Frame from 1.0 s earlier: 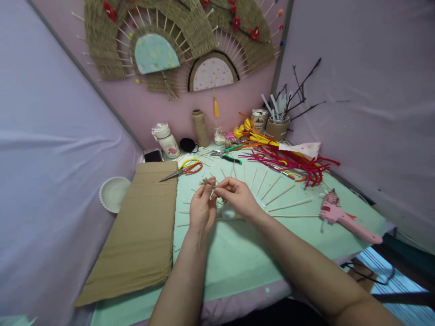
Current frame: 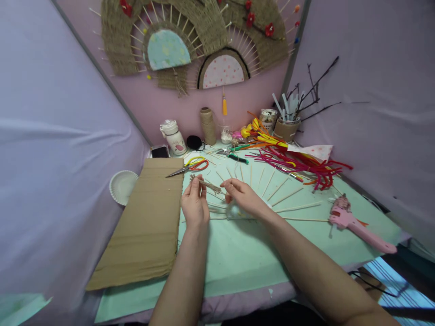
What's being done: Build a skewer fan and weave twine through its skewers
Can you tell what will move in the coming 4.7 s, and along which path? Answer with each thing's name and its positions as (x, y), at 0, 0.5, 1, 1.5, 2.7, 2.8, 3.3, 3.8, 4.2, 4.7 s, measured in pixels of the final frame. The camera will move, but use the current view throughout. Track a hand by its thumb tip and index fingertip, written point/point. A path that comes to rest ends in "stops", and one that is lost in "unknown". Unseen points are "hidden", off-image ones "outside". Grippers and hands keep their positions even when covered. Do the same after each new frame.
jute twine tassel bundle: (209, 186) (206, 185) (216, 187) (222, 184) (223, 185) (224, 185) (224, 185) (225, 187) (227, 190) (222, 185)
left hand: (197, 178)/(198, 176) (196, 179)/(196, 179) (217, 180)/(217, 183) (223, 183)/(222, 181) stops
right hand: (223, 182)/(221, 189) (227, 182)/(230, 188) (222, 189)/(221, 185) (226, 185)/(226, 185) (229, 187)/(227, 188) (230, 186)/(228, 188) (229, 187)/(228, 189) (229, 188)/(228, 190) (228, 187)/(227, 187) (227, 186)/(225, 188)

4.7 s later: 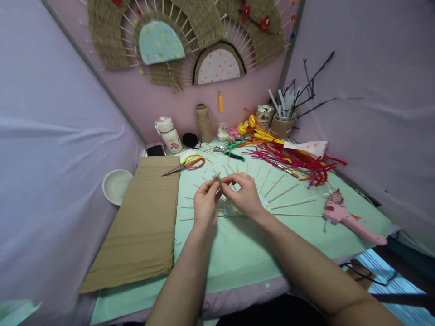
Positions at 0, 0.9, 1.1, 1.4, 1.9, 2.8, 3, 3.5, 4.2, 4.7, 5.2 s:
jute twine tassel bundle: (219, 183) (217, 184) (219, 191) (222, 190) (224, 191) (227, 187) (226, 187) (227, 185) (225, 194) (224, 186) (222, 187)
left hand: (221, 181)/(218, 181) (218, 181)/(215, 181) (219, 180)/(217, 181) (223, 181)/(221, 180) (224, 182)/(222, 184) (226, 186)/(228, 187) (226, 187)/(229, 189) (227, 184)/(228, 178) (227, 187)/(231, 192) (221, 182)/(226, 187) (222, 180)/(223, 188)
right hand: (223, 183)/(221, 185) (220, 188)/(218, 189) (226, 180)/(223, 181) (227, 181)/(224, 181) (226, 182)/(226, 182) (228, 183)/(226, 177) (227, 185)/(226, 180) (229, 182)/(228, 184) (229, 184)/(227, 185) (228, 182)/(228, 176) (228, 183)/(225, 184)

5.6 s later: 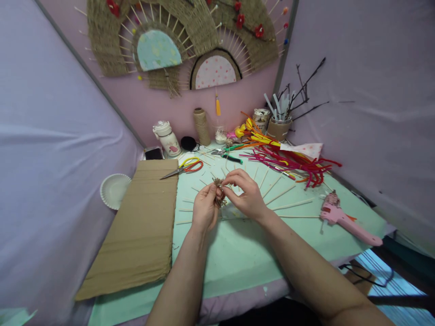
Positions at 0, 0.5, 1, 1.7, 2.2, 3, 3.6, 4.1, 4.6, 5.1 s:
jute twine tassel bundle: (220, 190) (221, 190) (220, 193) (208, 189) (203, 190) (205, 188) (204, 187) (207, 190) (212, 190) (219, 189)
left hand: (218, 182)/(220, 191) (220, 183)/(221, 193) (217, 181)/(222, 184) (203, 180)/(204, 184) (196, 179)/(196, 182) (201, 182)/(200, 182) (200, 180)/(198, 179) (201, 180)/(200, 179) (207, 182)/(206, 180) (215, 185)/(214, 185)
right hand: (225, 186)/(222, 186) (225, 184)/(222, 187) (225, 186)/(223, 188) (222, 185)/(218, 178) (216, 194)/(218, 198) (222, 185)/(224, 191) (219, 190)/(220, 193) (214, 194)/(217, 198) (215, 193)/(216, 185) (219, 188)/(217, 188)

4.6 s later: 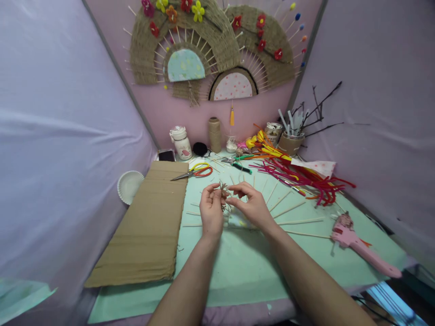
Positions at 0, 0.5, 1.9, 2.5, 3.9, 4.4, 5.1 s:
jute twine tassel bundle: (224, 196) (230, 196) (232, 197) (234, 196) (236, 199) (235, 200) (233, 211)
left hand: (220, 187)/(218, 185) (227, 191)/(226, 191) (230, 190)/(228, 191) (235, 193)/(234, 193) (235, 195)/(237, 189) (233, 196)/(237, 194) (238, 197)/(239, 205)
right hand: (226, 198)/(227, 191) (231, 194)/(229, 194) (233, 191)/(235, 192) (235, 192)/(233, 188) (238, 190)/(234, 192) (237, 191)/(233, 193) (238, 195)/(233, 195)

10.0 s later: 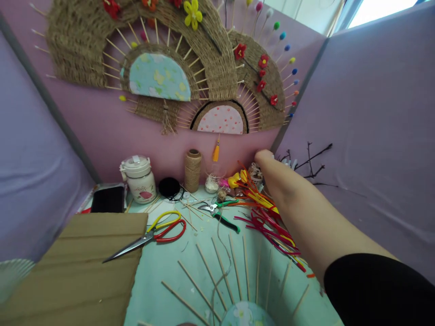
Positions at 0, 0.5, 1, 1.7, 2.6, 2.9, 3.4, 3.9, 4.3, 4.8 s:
clear plastic bottle with dark contents: hidden (256, 149) (211, 321) outside (212, 319) (205, 316) (212, 310) (220, 313) (213, 308) (223, 324)
black bottle cap: hidden hidden (265, 315) outside (282, 324) (260, 276) (257, 290) (267, 300) (255, 290) (258, 316)
right hand: (248, 153)/(251, 149) (260, 132)/(257, 130) (254, 323)/(254, 307) outside/(263, 315) (273, 324)/(266, 297) (256, 289)/(253, 265) (251, 293)/(246, 267) (256, 311)/(250, 283) (261, 293)/(250, 283) outside/(255, 305)

